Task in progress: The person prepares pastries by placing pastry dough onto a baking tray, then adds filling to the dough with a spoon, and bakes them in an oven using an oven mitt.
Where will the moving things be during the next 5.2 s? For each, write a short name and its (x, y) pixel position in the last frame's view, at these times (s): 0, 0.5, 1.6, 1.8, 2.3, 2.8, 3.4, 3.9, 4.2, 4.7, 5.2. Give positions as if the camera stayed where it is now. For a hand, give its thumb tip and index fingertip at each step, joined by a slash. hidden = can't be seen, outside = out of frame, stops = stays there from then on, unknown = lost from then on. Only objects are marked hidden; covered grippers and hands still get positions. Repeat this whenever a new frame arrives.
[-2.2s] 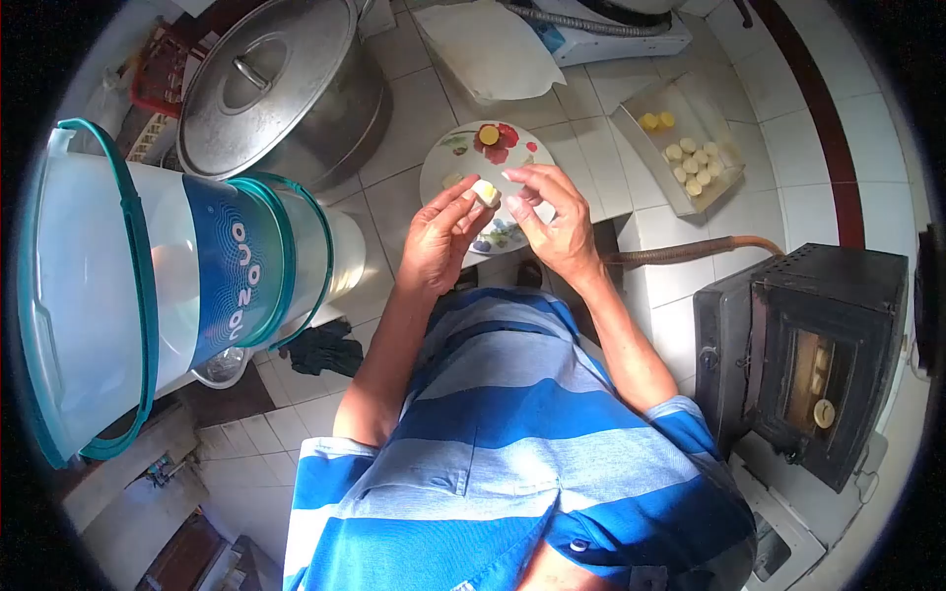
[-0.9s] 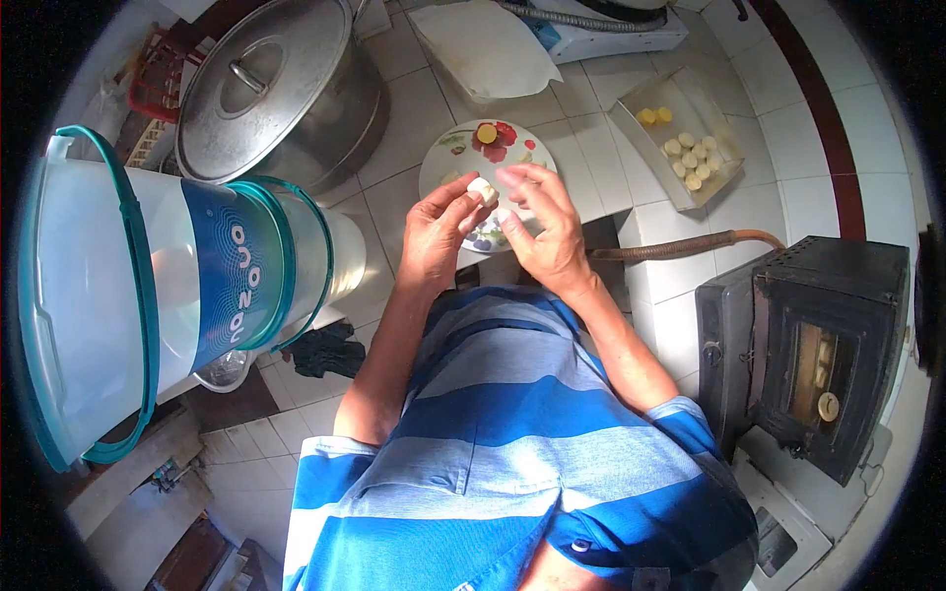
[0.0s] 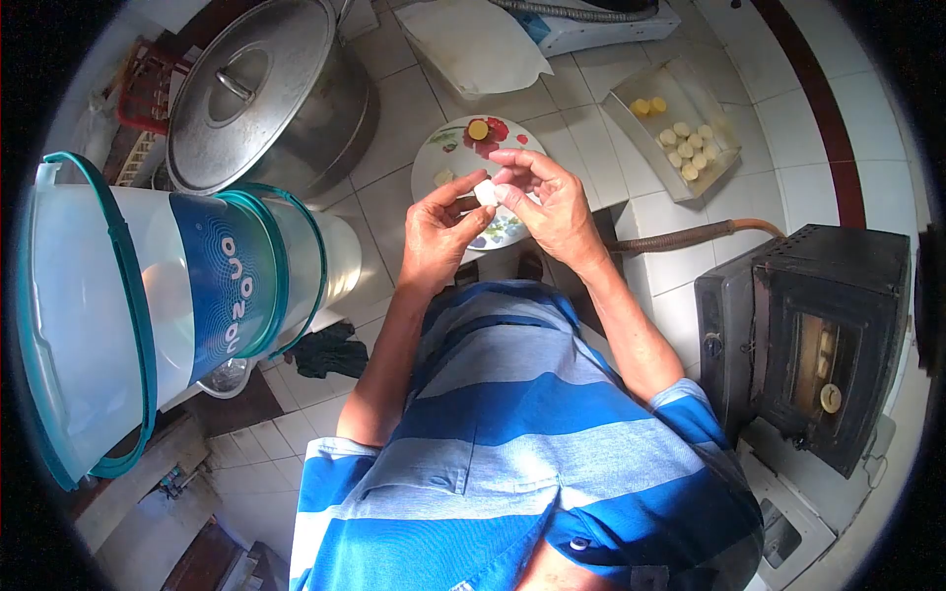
white filled dough ball: (486, 194) (491, 193) (498, 196) (495, 200) (501, 209) (509, 208) (508, 207) (504, 211) (522, 207) (687, 153) (703, 117)
left hand: (491, 212)/(483, 175) (477, 196)/(486, 178) (475, 196)/(490, 178) (481, 200)/(491, 182) (494, 210)/(500, 184) (499, 209)/(502, 180) (492, 213)/(483, 173) (491, 215)/(478, 177) (507, 209)/(492, 180) (531, 187)/(531, 179) (510, 182)/(508, 177)
right hand: (497, 193)/(491, 157) (511, 208)/(503, 188) (511, 211)/(506, 189) (509, 218)/(509, 198) (511, 210)/(515, 197) (515, 203)/(512, 187) (506, 228)/(509, 178) (505, 230)/(502, 172) (511, 232)/(516, 176) (668, 157)/(678, 141) (694, 116)/(702, 110)

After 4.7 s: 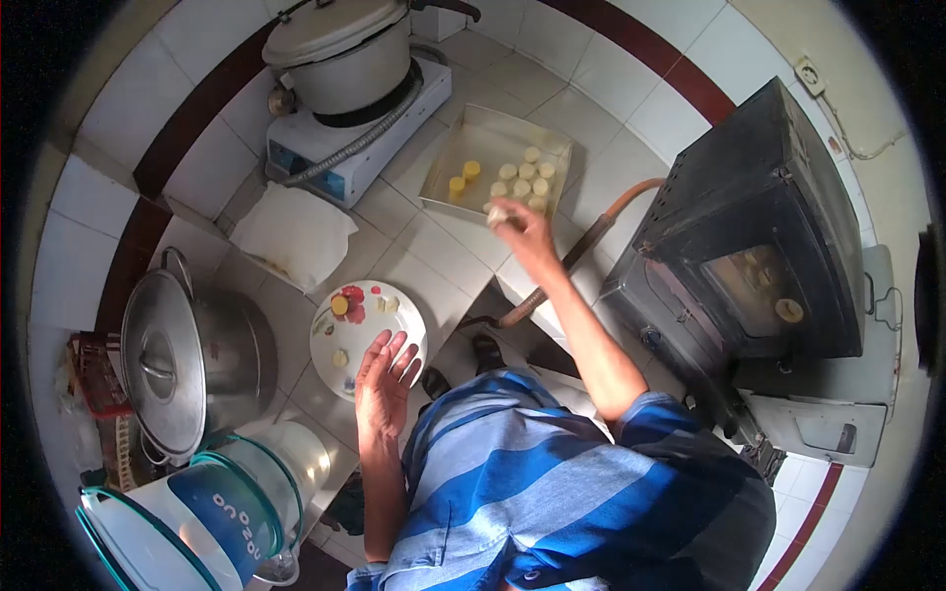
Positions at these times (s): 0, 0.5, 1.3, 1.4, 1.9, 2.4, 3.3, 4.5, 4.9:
white filled dough ball: (498, 216) (515, 148) (521, 150) (524, 152) (539, 164) hidden hidden hidden hidden
dark striped oven mitt: hidden hidden hidden hidden hidden (708, 438) (690, 429) (608, 422) (595, 415)
wooden-handled metal spoon: hidden hidden hidden hidden hidden (714, 439) (719, 445) (800, 398) (807, 401)
left hand: (382, 350)/(387, 333) (370, 350)/(373, 339) (368, 351)/(369, 341) (359, 356)/(361, 346) (400, 357)/(403, 343) (571, 407)/(572, 393) (673, 414)/(668, 413) (551, 369)/(581, 372) (533, 363)/(564, 366)
right hand: (489, 227)/(492, 203) (509, 151)/(514, 139) (520, 145)/(517, 133) (495, 159)/(490, 147) (487, 343)/(482, 333) (587, 410)/(588, 398) (706, 449)/(712, 444) (773, 394)/(775, 381) (784, 386)/(777, 378)

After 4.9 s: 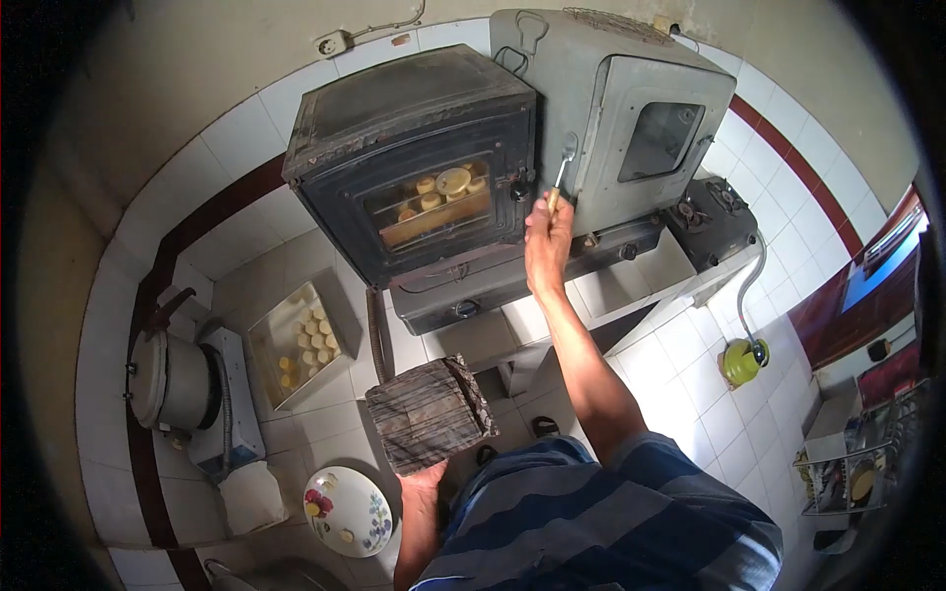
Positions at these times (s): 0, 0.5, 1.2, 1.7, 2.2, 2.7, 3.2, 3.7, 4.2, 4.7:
dark striped oven mitt: (429, 414) (442, 410) (494, 379) (494, 378) (509, 373) (500, 372) (460, 324) (433, 289) (426, 283) (433, 288)
wooden-handled metal spoon: (559, 180) (551, 166) (549, 161) (571, 176) (573, 277) (544, 269) (486, 195) (462, 194) (460, 219) (485, 251)
black oven door with window: (429, 202) (429, 202) (428, 200) (433, 203) (441, 232) (392, 318) (255, 294) stops
baking tray of browned pastries: (432, 210) (432, 210) (432, 210) (432, 210) (432, 210) (432, 210) (432, 210) (417, 195) (420, 201) (430, 218)
left hand: (389, 426)/(413, 403) (402, 421)/(425, 399) (447, 390)/(473, 371) (448, 391)/(475, 370) (467, 385)/(491, 368) (457, 384)/(483, 362) (420, 339)/(445, 308) (398, 303)/(422, 268) (390, 288)/(409, 252) (412, 297)/(424, 265)
right hand: (541, 201)/(541, 202) (517, 180)/(531, 188) (522, 185)/(526, 196) (563, 204)/(553, 206) (583, 294)/(577, 284) (555, 283)/(550, 270) (503, 203)/(492, 194) (494, 197)/(493, 193) (488, 212)/(492, 209) (527, 253)/(520, 244)

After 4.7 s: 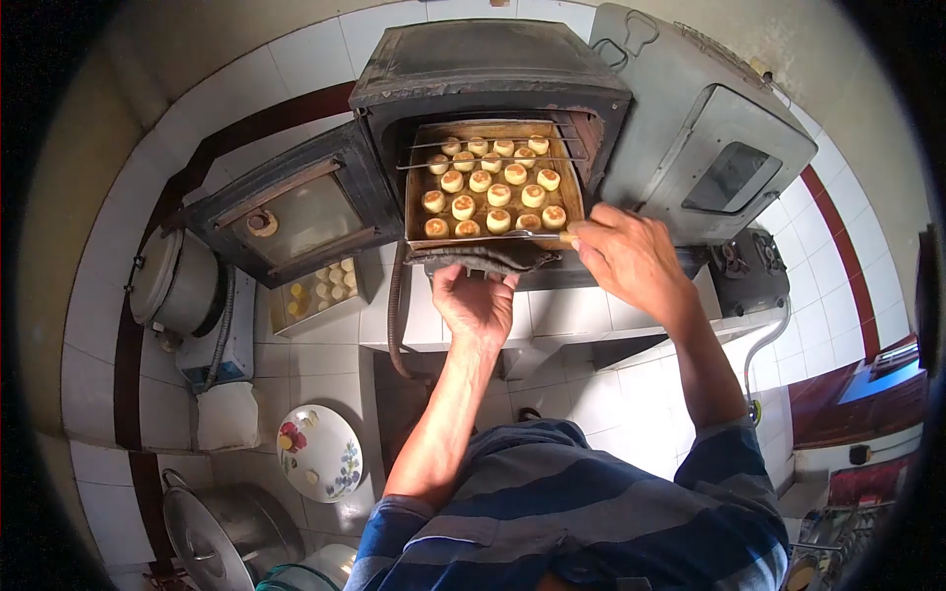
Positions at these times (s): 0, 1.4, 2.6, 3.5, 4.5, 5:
dark striped oven mitt: (480, 257) (494, 305) stops
wooden-handled metal spoon: (550, 236) (541, 185) (554, 180) (542, 174) (550, 190) (558, 201)
baking tray of browned pastries: (489, 185) (501, 236) (502, 237) (504, 235) (503, 234) (502, 224)
left hand: (452, 260)/(473, 231) (484, 300)/(483, 292) (490, 304)/(479, 291) (486, 303)/(490, 293) (484, 310)/(487, 293) (481, 321)/(487, 290)
right hand: (584, 251)/(579, 239) (572, 199)/(563, 188) (568, 175)/(571, 177) (568, 162)/(574, 166) (587, 209)/(568, 189) (608, 216)/(595, 199)

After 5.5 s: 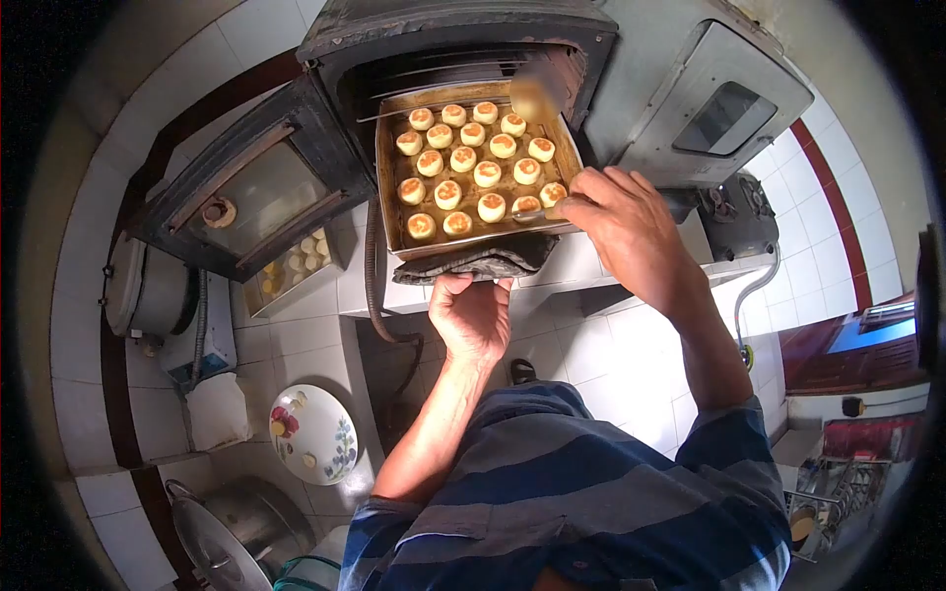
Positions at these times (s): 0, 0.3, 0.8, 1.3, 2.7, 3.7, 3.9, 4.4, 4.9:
wooden-handled metal spoon: (544, 214) (537, 213) (520, 215) (521, 202) (477, 176) (451, 178) (450, 177) (446, 177) (440, 149)
right hand: (592, 224)/(570, 210) (586, 226)/(575, 210) (562, 220)/(565, 218) (572, 208)/(564, 196) (541, 194)/(513, 176) (503, 158)/(496, 156) (487, 152)/(492, 154) (491, 161)/(484, 157) (501, 146)/(478, 134)

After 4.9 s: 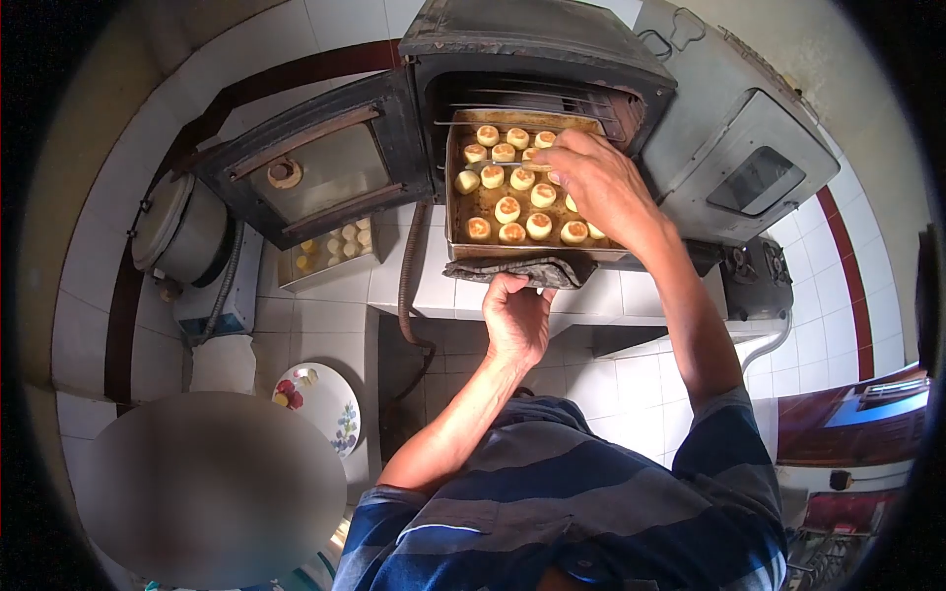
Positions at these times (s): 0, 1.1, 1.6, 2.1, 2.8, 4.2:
dark striped oven mitt: (519, 272) (513, 264) (464, 267) (465, 225) (478, 259) (250, 275)
wooden-handled metal spoon: (513, 164) (669, 240) (625, 316) (605, 319) (568, 249) (672, 234)
black oven door with window: (321, 164) (321, 164) (321, 164) (321, 164) (321, 164) (316, 193)
baking tray of browned pastries: (531, 183) (530, 197) (526, 218) (546, 213) (542, 156) (537, 124)
left hand: (517, 273)/(528, 248) (506, 256)/(504, 249) (458, 247)/(468, 230) (465, 199)/(482, 197) (460, 218)/(469, 218) (221, 263)/(235, 247)
right hand: (565, 172)/(548, 158) (691, 277)/(687, 261) (642, 335)/(637, 316) (630, 337)/(626, 323) (595, 284)/(594, 259) (675, 263)/(677, 248)

